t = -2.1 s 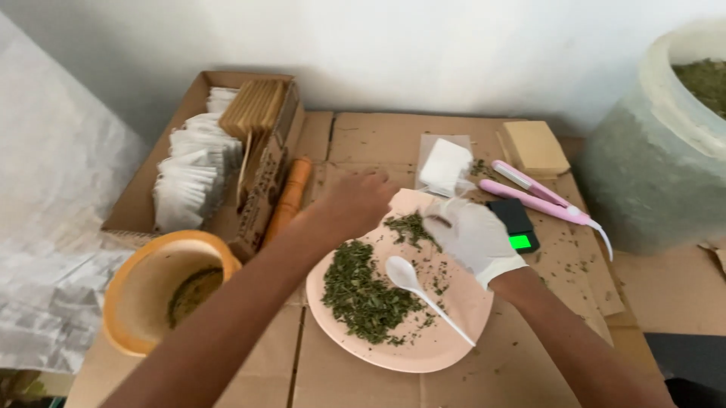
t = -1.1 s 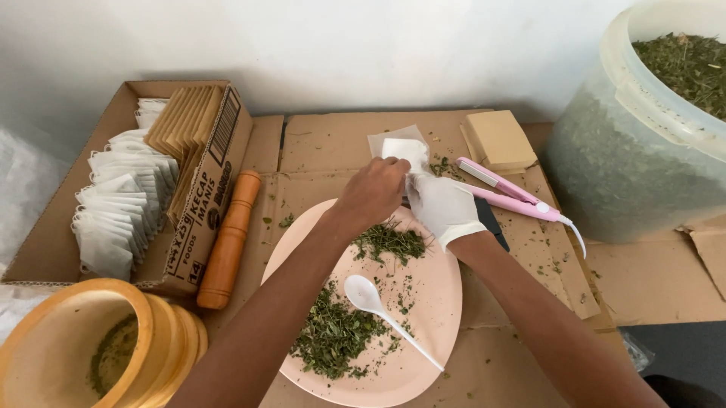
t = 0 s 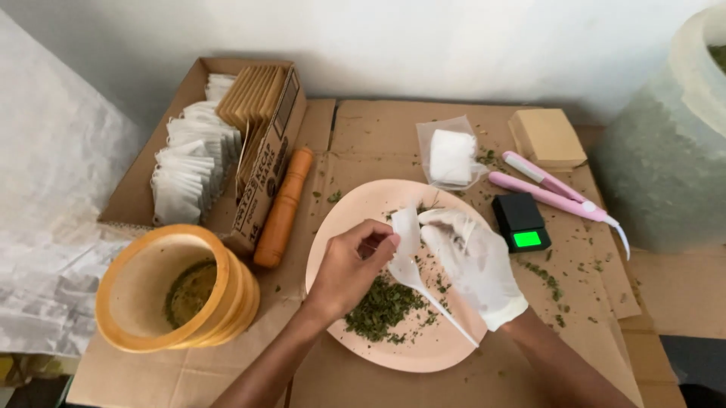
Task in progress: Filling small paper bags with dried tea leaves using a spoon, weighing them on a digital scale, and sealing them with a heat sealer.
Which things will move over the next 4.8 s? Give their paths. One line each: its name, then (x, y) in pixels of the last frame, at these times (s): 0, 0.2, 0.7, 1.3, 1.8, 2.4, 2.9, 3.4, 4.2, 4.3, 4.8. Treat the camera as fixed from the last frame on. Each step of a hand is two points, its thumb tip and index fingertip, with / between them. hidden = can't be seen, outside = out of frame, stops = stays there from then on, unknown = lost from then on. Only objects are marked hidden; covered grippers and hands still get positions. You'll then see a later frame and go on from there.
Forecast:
white plastic spoon: (424, 292) (424, 292) (424, 292) (424, 292) (424, 292) (424, 292) (424, 292) (424, 292) (424, 292) (424, 292) (433, 261)
small white paper tea bag: (406, 231) (400, 249) (395, 262) (402, 273) (399, 265) (404, 265) (394, 252) (407, 261) (400, 260) (385, 241) (360, 232)
left hand: (392, 240)/(398, 239) (402, 255)/(411, 255) (389, 256)/(399, 265) (395, 265)/(399, 277) (404, 266)/(419, 248) (411, 294)/(416, 238) (388, 271)/(402, 278) (411, 274)/(419, 244) (393, 262)/(407, 246) (379, 242)/(388, 229) (355, 235)/(366, 218)
right hand: (420, 227)/(424, 220) (395, 267)/(403, 247) (411, 290)/(403, 252) (410, 296)/(404, 272) (410, 285)/(410, 269) (425, 277)/(427, 291) (423, 283)/(421, 288) (412, 288)/(406, 283) (419, 285)/(403, 264) (421, 277)/(407, 253) (435, 286)/(428, 275)

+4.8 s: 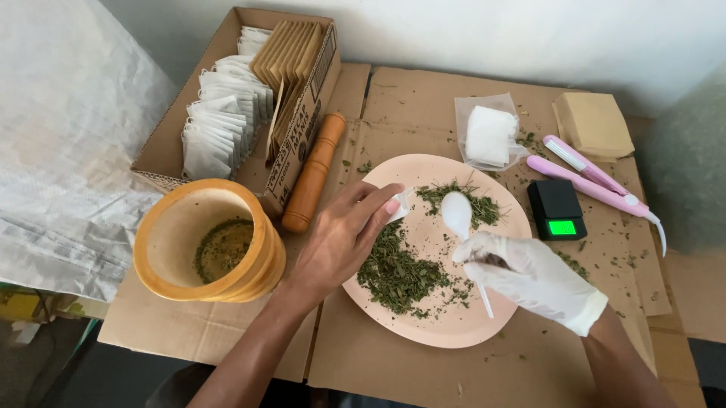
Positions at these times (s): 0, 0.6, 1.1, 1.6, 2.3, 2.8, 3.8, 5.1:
white plastic spoon: (466, 243) (484, 231) (450, 240) (459, 246) (490, 225) (458, 251) (488, 229) (489, 238)
small white paper tea bag: (398, 205) (402, 220) (405, 221) (408, 223) (406, 227) (408, 228) (422, 245) (420, 234)
left hand: (394, 208)/(405, 191) (401, 222)/(410, 204) (405, 221)/(415, 206) (405, 224)/(416, 208) (406, 230)/(414, 212) (408, 233)/(417, 213) (434, 254)/(443, 220) (434, 252)/(423, 208)
right hand: (465, 268)/(458, 256) (494, 222)/(492, 217) (459, 247)/(453, 234) (462, 243)/(457, 240) (496, 217)/(487, 215) (466, 240)/(452, 250) (493, 219)/(483, 227) (496, 244)/(491, 233)

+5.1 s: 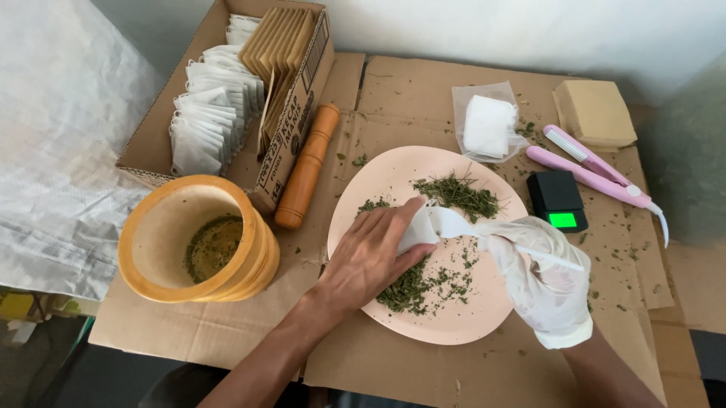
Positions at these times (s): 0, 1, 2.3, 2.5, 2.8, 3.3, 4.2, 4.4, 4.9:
white plastic spoon: (488, 235) (467, 235) (494, 216) (486, 229) (477, 237) (476, 241) (476, 230) (476, 231) (482, 229)
small white paper tea bag: (417, 229) (387, 224) (420, 234) (425, 235) (427, 232) (421, 232) (393, 206) stops
left hand: (432, 248)/(420, 202) (401, 243)/(397, 205) (428, 256)/(424, 209) (432, 261)/(427, 215) (433, 256)/(429, 207) (434, 257)/(425, 204) (406, 228)/(399, 182) (406, 228)/(399, 183) (407, 231)/(401, 188)
right hand: (495, 239)/(490, 228) (477, 217)/(464, 227) (496, 204)/(487, 206) (493, 220)/(478, 227) (474, 240)/(470, 236) (484, 253)/(476, 237) (482, 212)/(474, 223) (480, 215)/(472, 226) (486, 213)/(479, 221)

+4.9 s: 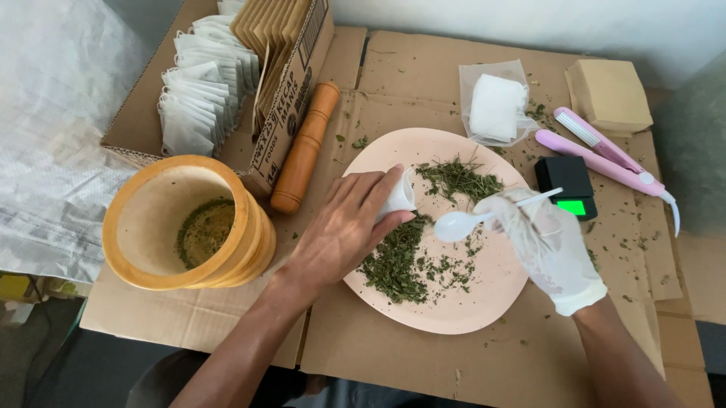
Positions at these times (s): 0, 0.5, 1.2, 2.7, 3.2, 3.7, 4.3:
white plastic spoon: (487, 215) (496, 200) (482, 207) (466, 228) (464, 229) (469, 227) (479, 219)
right hand: (491, 199)/(484, 208) (512, 196)/(495, 192) (496, 204)/(477, 198) (472, 225)/(467, 223) (471, 225)/(467, 223) (476, 217)/(467, 220) (490, 211)/(471, 211)

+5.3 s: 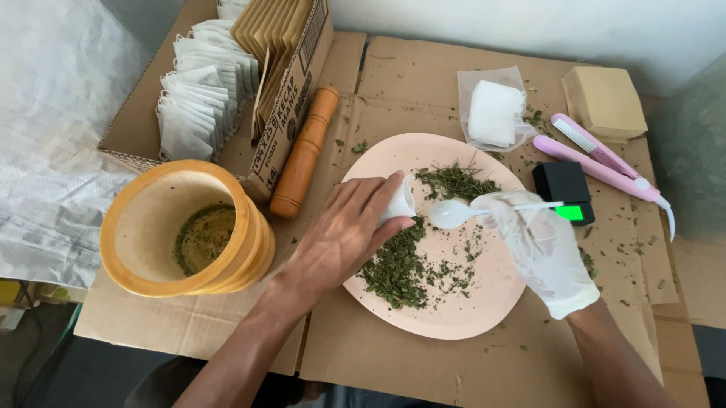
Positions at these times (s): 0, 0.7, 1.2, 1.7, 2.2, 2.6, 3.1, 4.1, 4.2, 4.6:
white plastic spoon: (483, 211) (464, 216) (477, 210) (475, 213) (478, 213) (487, 202) (456, 222) (497, 205) (489, 216) (471, 207)
small white paper tea bag: (398, 201) (393, 199) (392, 197) (394, 199) (394, 199) (393, 199) (394, 200) (411, 218) (421, 231) (422, 222)
left hand: (408, 226)/(404, 178) (405, 222)/(399, 174) (404, 224)/(397, 172) (406, 223)/(401, 174) (405, 222)/(401, 174) (404, 225)/(397, 174) (405, 226)/(398, 174) (417, 244)/(417, 196) (428, 254)/(428, 209) (439, 248)/(426, 192)
right hand: (472, 203)/(478, 199) (474, 209)/(462, 214) (495, 210)/(475, 200) (477, 210)/(470, 206) (473, 208)/(476, 205) (498, 204)/(482, 193) (474, 221)/(452, 216) (528, 193)/(505, 194) (502, 209)/(480, 204) (479, 197)/(454, 204)

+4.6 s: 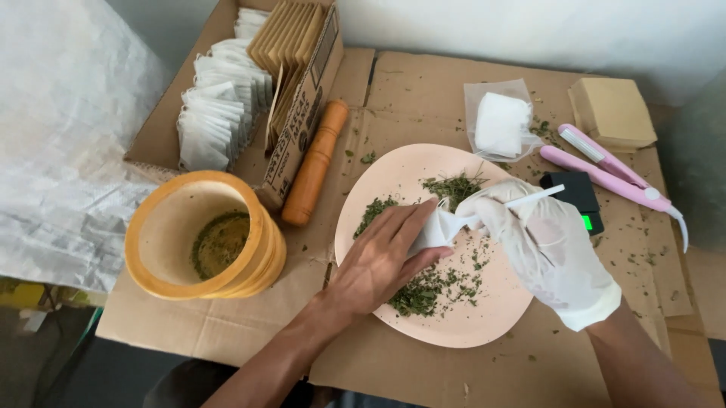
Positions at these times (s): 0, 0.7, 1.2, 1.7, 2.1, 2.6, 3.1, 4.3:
white plastic spoon: (479, 216) (465, 245) (468, 270) (445, 245) (500, 213) (477, 206) (467, 217) (446, 244)
small white paper tea bag: (431, 230) (412, 209) (413, 209) (410, 209) (410, 212) (422, 227) (418, 221) (398, 208)
left hand: (447, 256)/(436, 201) (426, 230)/(413, 184) (426, 231)/(416, 184) (422, 228)/(414, 183) (422, 233)/(415, 188) (435, 250)/(434, 207) (430, 241)/(426, 193) (411, 226)/(406, 185)
right hand: (487, 207)/(463, 213) (467, 229)/(450, 248) (473, 244)/(463, 262) (444, 230)/(442, 240) (526, 199)/(504, 203) (482, 191)/(471, 202) (464, 200)/(454, 207) (464, 221)/(449, 230)

